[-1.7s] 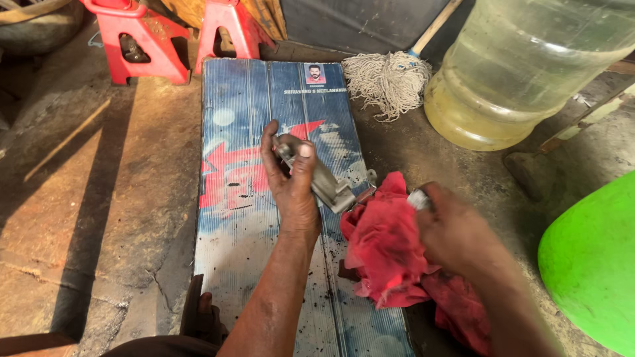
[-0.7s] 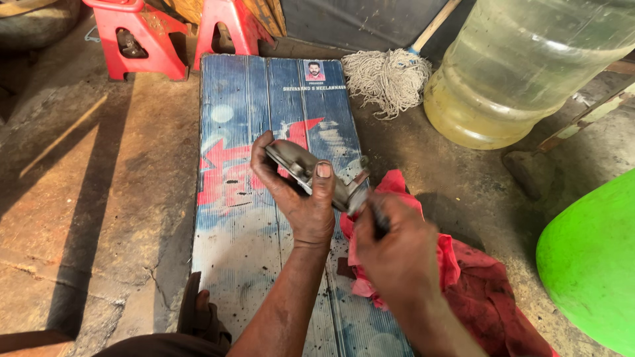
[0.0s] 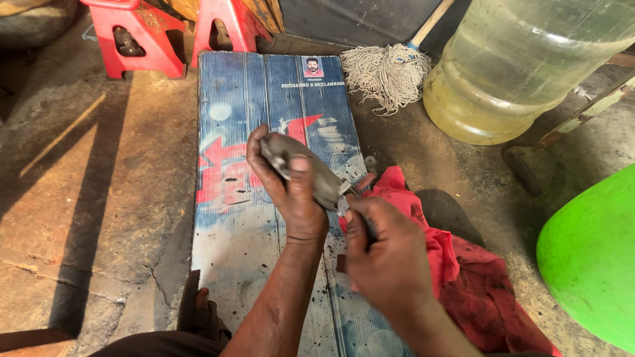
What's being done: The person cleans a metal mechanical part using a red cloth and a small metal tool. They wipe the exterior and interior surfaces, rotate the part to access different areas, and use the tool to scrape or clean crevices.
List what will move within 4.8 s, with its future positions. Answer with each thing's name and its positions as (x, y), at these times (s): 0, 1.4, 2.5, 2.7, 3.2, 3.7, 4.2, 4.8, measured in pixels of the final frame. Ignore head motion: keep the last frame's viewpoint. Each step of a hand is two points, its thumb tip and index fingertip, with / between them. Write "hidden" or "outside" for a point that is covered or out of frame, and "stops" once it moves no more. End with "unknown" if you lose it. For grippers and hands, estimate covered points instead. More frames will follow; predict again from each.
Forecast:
round metal engine cover: (308, 173) (333, 181) (362, 222) stops
small flat metal scraper: (354, 213) (420, 202) (389, 216) hidden hidden hidden hidden hidden
left hand: (303, 157)/(260, 127) (333, 146)/(307, 131) (365, 185)/(362, 182) (367, 183)/(367, 183) (370, 184)/(371, 174) stops
right hand: (350, 211)/(350, 198) (408, 195)/(407, 188) (397, 219)/(384, 204) (385, 214)/(364, 202) (385, 219)/(361, 205) (385, 223)/(368, 201) (388, 217)/(372, 200) (388, 221)/(366, 198)

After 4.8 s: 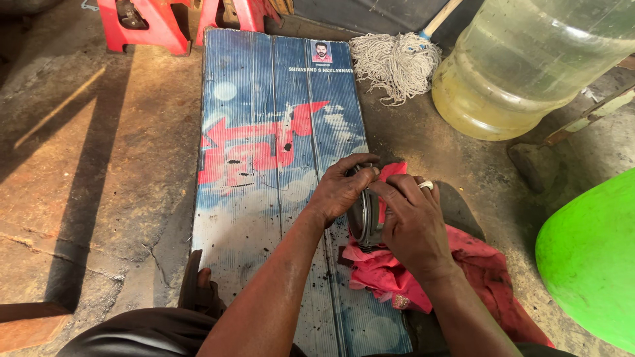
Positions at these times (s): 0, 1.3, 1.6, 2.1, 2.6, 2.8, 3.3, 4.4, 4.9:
round metal engine cover: (365, 208) (365, 208) (342, 183) (334, 176) (332, 179) (339, 176) (325, 170) (327, 169) (355, 176)
red cloth: (395, 266) (395, 266) (407, 239) (424, 228) (410, 231) (402, 236) (389, 238) (387, 241) (392, 242)
small flat metal scraper: hidden (452, 200) (440, 221) (365, 222) (386, 215) (389, 211) (399, 201) (404, 194) (422, 180)
left hand: (376, 173)/(378, 163) (372, 168)/(353, 159) (338, 140)/(326, 128) (329, 148)/(309, 124) (324, 148)/(306, 115) (343, 156)/(305, 126) (326, 149)/(291, 120) (326, 151)/(293, 128) (367, 165)/(325, 126)
right hand: (394, 209)/(374, 185) (434, 208)/(459, 209) (422, 224)/(432, 220) (361, 218)/(363, 212) (357, 214)/(362, 189) (385, 199)/(384, 200) (363, 204)/(362, 188) (374, 197)/(370, 182) (411, 174)/(413, 171)

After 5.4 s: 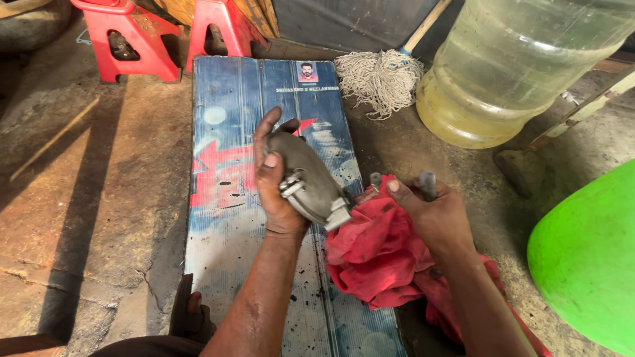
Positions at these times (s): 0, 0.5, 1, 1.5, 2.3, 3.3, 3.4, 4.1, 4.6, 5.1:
round metal engine cover: (307, 178) (339, 160) (301, 130) (303, 143) (297, 139) (337, 158) (353, 168) (318, 158) (327, 154) (325, 143)
red cloth: (382, 250) (383, 249) (380, 245) (387, 236) (376, 247) (375, 256) (376, 260) (369, 252) (378, 248) (372, 253)
small flat metal scraper: (428, 185) (426, 184) (442, 179) (439, 186) (415, 192) (395, 203) (394, 200) (386, 205) (425, 189) (390, 201)
left hand: (273, 158)/(275, 109) (291, 183)/(328, 137) (315, 162)/(305, 138) (312, 149)/(311, 142) (281, 130)/(298, 127) (360, 171)/(348, 163) (371, 184)/(358, 163) (327, 164)/(300, 164) (327, 163)/(309, 165) (331, 167)/(324, 145)
right hand: (392, 187)/(394, 190) (401, 176)/(393, 195) (415, 171)/(405, 184) (407, 181)/(408, 187) (391, 192)/(400, 195) (379, 200)/(388, 202) (386, 199)/(395, 196) (361, 214)/(350, 201) (398, 183)/(398, 193) (363, 215)/(362, 207)

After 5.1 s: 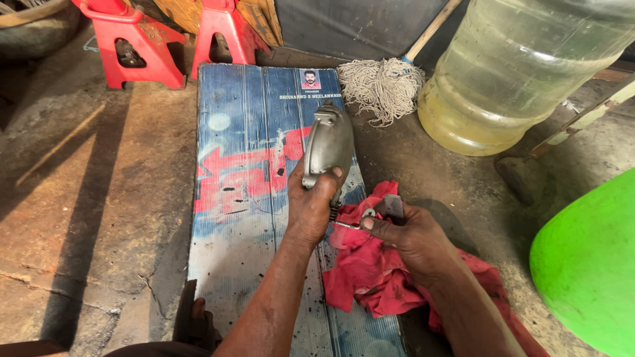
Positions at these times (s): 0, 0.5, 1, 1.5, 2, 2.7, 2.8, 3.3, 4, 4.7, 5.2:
round metal engine cover: (328, 151) (310, 142) (320, 147) (354, 161) (312, 146) (352, 173) (350, 174) (360, 183) (357, 174) (355, 173) (347, 168)
red cloth: (375, 260) (388, 249) (382, 250) (378, 253) (371, 253) (361, 270) stops
small flat metal scraper: (393, 208) (458, 200) (398, 231) (354, 255) (366, 234) (385, 200) (383, 200) (374, 217) (374, 213) (371, 213) (362, 216)
left hand: (335, 174)/(327, 152) (258, 164)/(291, 139) (258, 171)/(290, 145) (300, 171)/(320, 168) (262, 165)/(293, 148) (281, 148)/(340, 146) (279, 147)/(339, 147) (295, 149)/(341, 160) (286, 142)/(339, 151) (284, 142)/(336, 148) (274, 134)/(321, 142)
right hand: (367, 222)/(365, 214) (425, 209)/(449, 206) (382, 239)/(387, 241) (340, 249)/(330, 226) (382, 261)/(388, 200) (398, 207)/(391, 194) (392, 206)/(389, 192) (375, 224)/(368, 210) (386, 214)/(378, 203) (384, 214)/(376, 204) (372, 221)/(368, 211)

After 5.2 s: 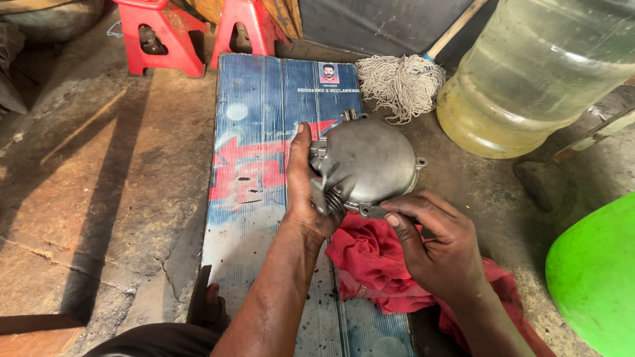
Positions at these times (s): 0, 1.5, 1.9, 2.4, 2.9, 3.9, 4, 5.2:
round metal engine cover: (366, 163) (367, 166) (368, 163) (359, 157) (355, 153) (364, 157) (366, 158) (347, 149)
small flat metal scraper: (381, 211) (372, 213) (374, 210) (382, 201) (375, 200) (382, 208) (383, 207) (415, 185)
left hand: (296, 125)/(340, 135) (301, 128)/(351, 133) (298, 129)/(345, 137) (278, 134)/(332, 130) (277, 141)/(335, 130) (285, 139)/(345, 134) (287, 136)/(350, 131) (282, 150)/(327, 130)
right hand: (391, 216)/(387, 206) (387, 216)/(376, 206) (388, 216)/(382, 205) (391, 204)/(389, 194) (386, 206)/(385, 193) (392, 207)/(379, 197) (394, 206)/(383, 196) (416, 201)/(409, 176)

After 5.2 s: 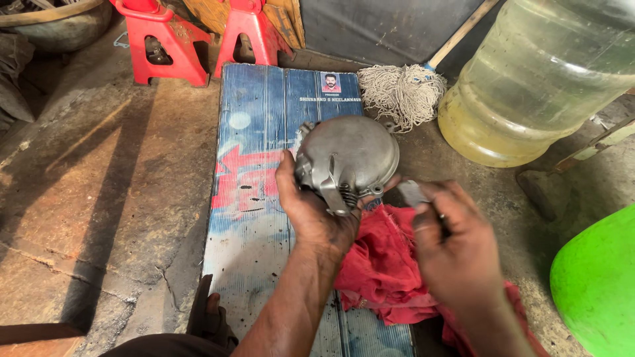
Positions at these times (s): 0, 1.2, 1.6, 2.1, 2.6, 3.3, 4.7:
round metal engine cover: (348, 159) (346, 147) (345, 146) (343, 147) (353, 147) (352, 145) (355, 137)
small flat metal scraper: (416, 195) (388, 201) (387, 197) (388, 193) (401, 194) (425, 199) (415, 208)
left hand: (283, 160)/(328, 140) (288, 176)/(324, 151) (291, 178)/(325, 152) (288, 175)/(319, 151) (293, 177)/(330, 151) (299, 172)/(333, 143) (291, 164)/(333, 139)
right hand: (417, 211)/(410, 186) (393, 220)/(392, 210) (384, 216)/(387, 208) (382, 216)/(387, 204) (395, 219)/(406, 206) (418, 196)/(429, 181) (409, 206)/(408, 194)

